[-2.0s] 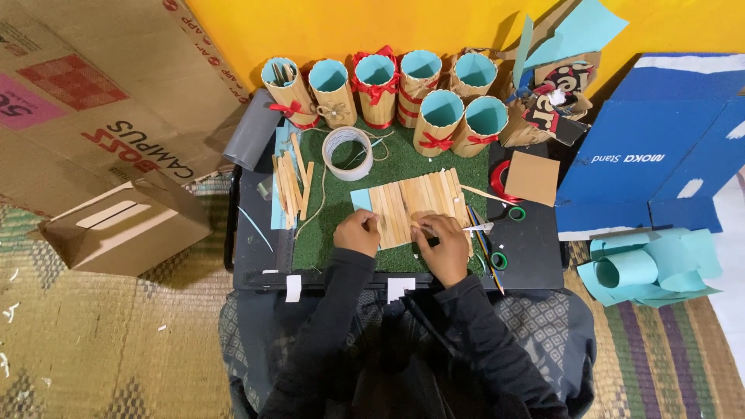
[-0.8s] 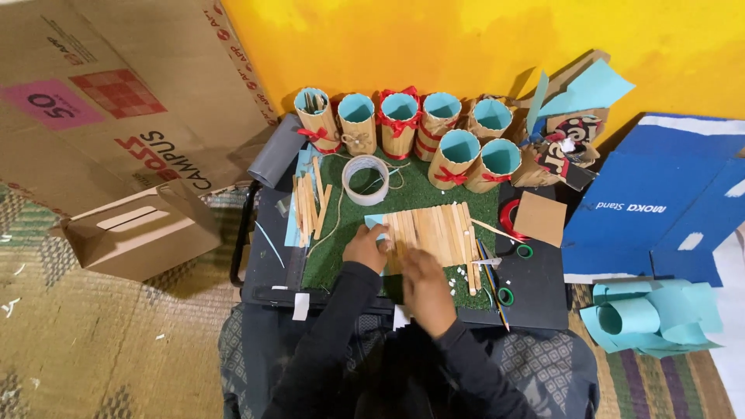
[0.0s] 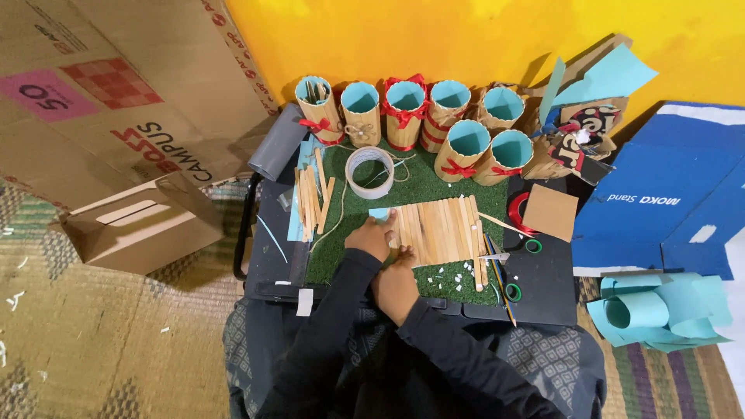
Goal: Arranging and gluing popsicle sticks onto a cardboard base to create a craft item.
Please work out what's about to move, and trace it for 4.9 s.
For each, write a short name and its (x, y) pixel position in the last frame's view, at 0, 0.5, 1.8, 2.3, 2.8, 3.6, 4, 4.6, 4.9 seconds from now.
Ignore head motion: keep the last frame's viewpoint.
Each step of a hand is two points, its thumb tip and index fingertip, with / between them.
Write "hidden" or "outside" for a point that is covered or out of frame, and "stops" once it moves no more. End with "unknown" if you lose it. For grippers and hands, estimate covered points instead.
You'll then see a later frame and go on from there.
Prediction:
popsicle stick panel on blue paper: (427, 232) (427, 232) (427, 232) (427, 232) (424, 227) (431, 222) (416, 217) (410, 231) (398, 232)
loose wooden popsicle stick: (476, 260) (476, 260) (476, 260) (476, 260) (474, 253) (492, 262) (484, 228) (476, 216) (461, 215)
loose wooden popsicle stick: (483, 255) (483, 255) (483, 255) (483, 255) (483, 255) (487, 247) (489, 244) (480, 225) (483, 219)
left hand: (393, 230)/(393, 212) (422, 238)/(428, 211) (404, 219)/(405, 201) (371, 241)/(362, 220) (391, 249)/(377, 234) (414, 248)/(403, 209) (389, 238)/(380, 220) (377, 249)/(371, 245) (355, 248)/(356, 243)
right hand: (379, 272)/(392, 264) (395, 281)/(396, 269) (395, 259)/(398, 251) (453, 276)/(453, 268) (477, 273)/(482, 271) (491, 251)/(494, 241) (487, 265)/(493, 262) (494, 229)/(490, 222) (482, 248)/(475, 236)

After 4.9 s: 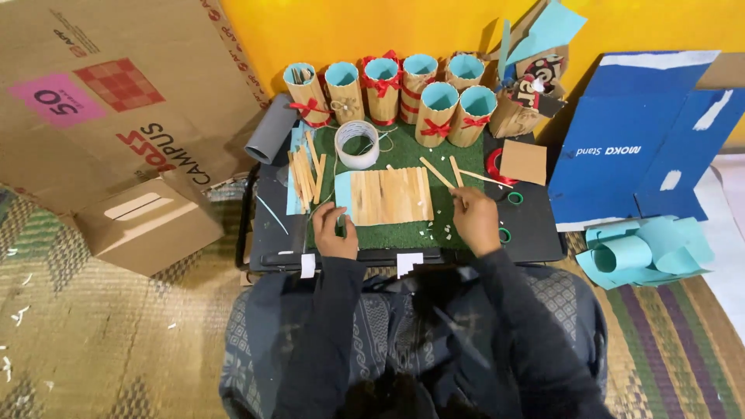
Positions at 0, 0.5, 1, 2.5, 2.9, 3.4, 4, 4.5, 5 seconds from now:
yellow pencil: (480, 224) (480, 224) (480, 224) (477, 213) (495, 169) (482, 158) stops
thin blue pen: (478, 221) (478, 221) (478, 221) (474, 205) (531, 71) (525, 74) (522, 76) hidden hidden
left hand: (346, 215)/(346, 208) (374, 221)/(373, 214) (376, 221)/(372, 213) (377, 220)/(374, 213) (373, 223)/(371, 214) (369, 221)/(368, 213) (368, 223)/(368, 215) (364, 220)/(366, 199) (361, 220)/(367, 207)
right hand: (459, 201)/(451, 191) (441, 230)/(426, 219) (436, 225)/(421, 222) (456, 220)/(441, 223) (540, 64)/(541, 57) (536, 66)/(537, 63) (527, 78)/(539, 42) (464, 103)/(468, 92) (415, 204)/(413, 196)

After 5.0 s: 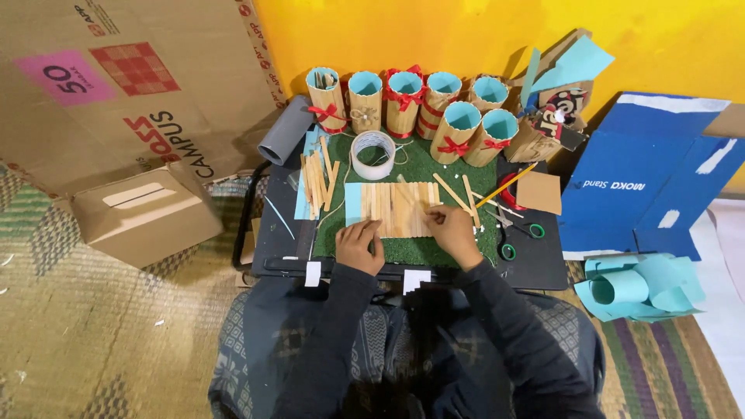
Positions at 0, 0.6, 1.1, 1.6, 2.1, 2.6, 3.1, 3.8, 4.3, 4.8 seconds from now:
popsicle stick with tape tabs: (416, 198) (404, 211) (402, 213) (404, 214) (401, 214) (401, 214) (403, 218) (403, 219) (398, 219) (397, 216)
left hand: (377, 233)/(384, 220) (406, 233)/(404, 229) (407, 236)/(406, 232) (408, 239)/(407, 235) (405, 236)/(404, 235) (405, 235)/(403, 234) (404, 236)/(404, 236) (406, 239)/(406, 238) (402, 240)/(399, 239) (399, 236)/(398, 236)
right hand: (429, 221)/(427, 213) (411, 240)/(413, 231) (408, 245)/(413, 239) (411, 244)/(415, 243) (409, 244)/(412, 237) (408, 245)/(412, 237) (407, 249)/(413, 244) (412, 244)/(416, 248) (413, 244)/(415, 244) (410, 241)/(408, 235)

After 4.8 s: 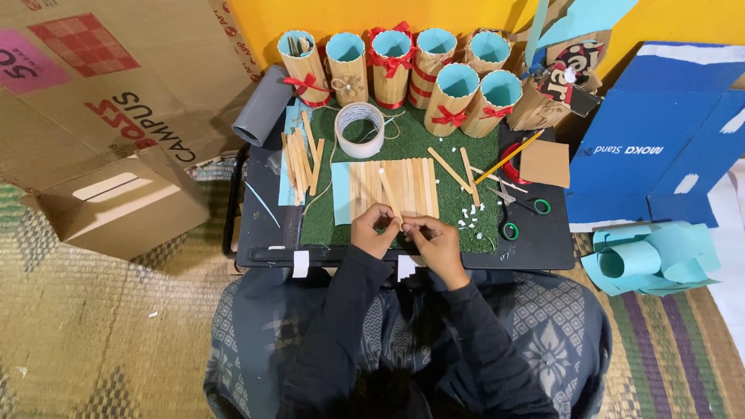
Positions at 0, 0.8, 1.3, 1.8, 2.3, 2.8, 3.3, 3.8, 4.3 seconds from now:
popsicle stick with tape tabs: (391, 198) (427, 213) (391, 211) (380, 216) (387, 200) stops
left hand: (394, 219)/(394, 220) (399, 216)/(401, 216) (383, 208)/(362, 190) (390, 212)/(390, 214) (396, 216)/(395, 222) (397, 218)/(397, 224) stops
right hand: (406, 226)/(404, 219) (436, 213)/(440, 192) (417, 221)/(417, 212) (399, 235)/(397, 230) (406, 230)/(405, 222) (405, 236)/(408, 227) stops

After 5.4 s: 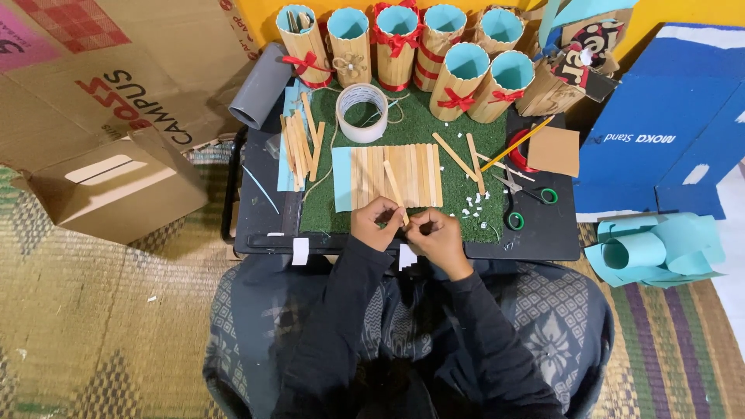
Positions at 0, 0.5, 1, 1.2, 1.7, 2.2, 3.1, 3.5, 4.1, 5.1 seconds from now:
popsicle stick with tape tabs: (397, 193) (385, 190) (381, 189) (383, 190) (387, 196) (384, 194) (385, 207) (386, 209) (379, 203) (397, 198)
left hand: (400, 210)/(400, 218) (392, 201)/(394, 209) (393, 201)/(393, 206) (393, 200)/(392, 205) (400, 206)/(398, 214) (399, 206)/(399, 209) (404, 214)/(407, 211) (406, 217)/(404, 219) (398, 208)/(394, 213) (395, 199)/(398, 201)
right hand: (409, 227)/(412, 222) (408, 222)/(407, 209) (402, 219)/(406, 223) (403, 222)/(402, 224) (409, 222)/(411, 212) (409, 217)/(411, 209) (418, 220)/(418, 216) (420, 221)/(424, 222) (424, 206)/(430, 197) (407, 223)/(407, 219)

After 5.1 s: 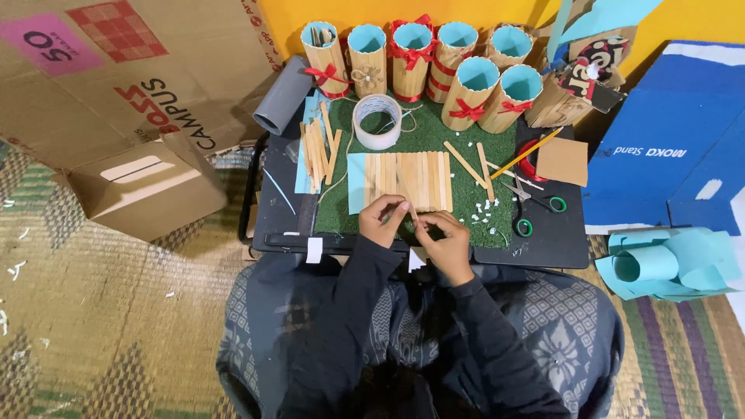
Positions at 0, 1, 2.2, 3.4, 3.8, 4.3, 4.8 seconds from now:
popsicle stick with tape tabs: (407, 200) (364, 185) (365, 184) (368, 185) (376, 182) stops
left hand: (406, 202)/(408, 204) (358, 193)/(359, 192) (362, 192)/(360, 196) (358, 170)/(360, 179) (412, 195)/(431, 171) (421, 198)/(432, 179) (430, 196)/(443, 174)
right hand: (416, 224)/(416, 221) (400, 225)/(405, 207) (402, 224)/(404, 205) (411, 224)/(406, 208) (413, 223)/(409, 206) (417, 226)/(413, 215) (503, 188)/(500, 178)

